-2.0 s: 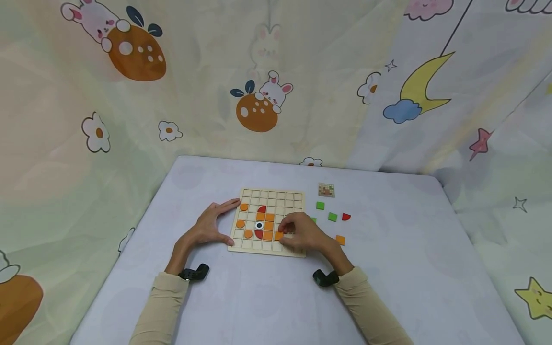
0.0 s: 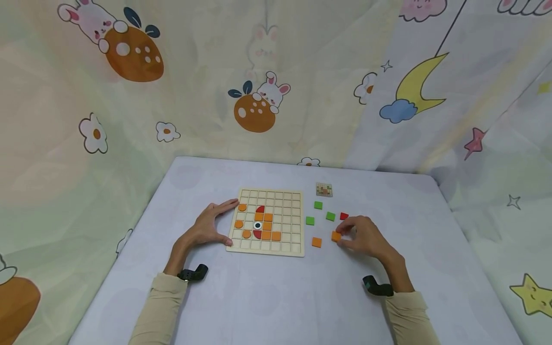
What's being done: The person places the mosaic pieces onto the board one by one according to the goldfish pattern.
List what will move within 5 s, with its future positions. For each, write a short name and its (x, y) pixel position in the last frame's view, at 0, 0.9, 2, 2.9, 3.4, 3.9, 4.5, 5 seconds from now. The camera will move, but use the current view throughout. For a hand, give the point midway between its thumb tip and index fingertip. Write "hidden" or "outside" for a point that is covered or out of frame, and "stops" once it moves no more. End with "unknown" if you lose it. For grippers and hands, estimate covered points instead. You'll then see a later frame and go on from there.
orange square tile: (336, 236) (299, 227) (278, 226) stops
orange square tile: (317, 242) (317, 242) (317, 242) (317, 242) (316, 242) (315, 232) (297, 221) (282, 219)
right hand: (339, 239) (301, 229) (281, 228) (298, 227) (320, 245) (318, 236) (299, 222) (283, 219)

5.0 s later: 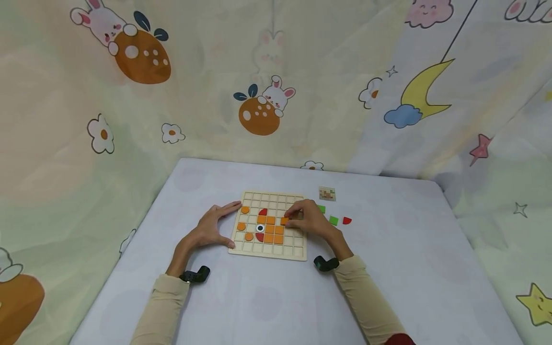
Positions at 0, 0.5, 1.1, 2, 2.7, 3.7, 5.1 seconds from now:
red quarter-circle tile: (347, 220) (347, 220) (347, 220) (347, 221) (343, 217) (293, 239) (288, 240)
right hand: (286, 222) (284, 221) (282, 221) (347, 220) (343, 220) (292, 243) (289, 238)

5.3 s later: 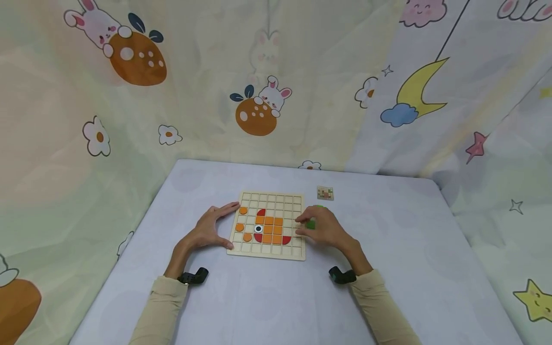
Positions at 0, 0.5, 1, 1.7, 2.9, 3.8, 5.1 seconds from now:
green square tile: (310, 224) (310, 224) (310, 225) (308, 220) (297, 214) stops
green square tile: (331, 220) (331, 220) hidden hidden hidden (331, 221) (288, 213)
right hand: (298, 228) (315, 224) (313, 227) (310, 221) (297, 215) (334, 223) (286, 215)

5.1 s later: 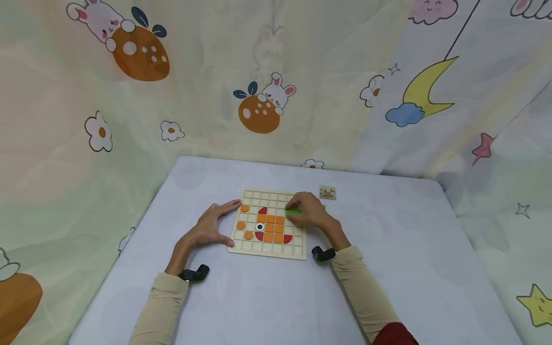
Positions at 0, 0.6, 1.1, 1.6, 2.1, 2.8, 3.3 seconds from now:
green square tile: (321, 207) (321, 207) (321, 208) (297, 204) (292, 205) stops
right hand: (288, 214) (316, 208) (325, 208) (300, 205) (293, 205) stops

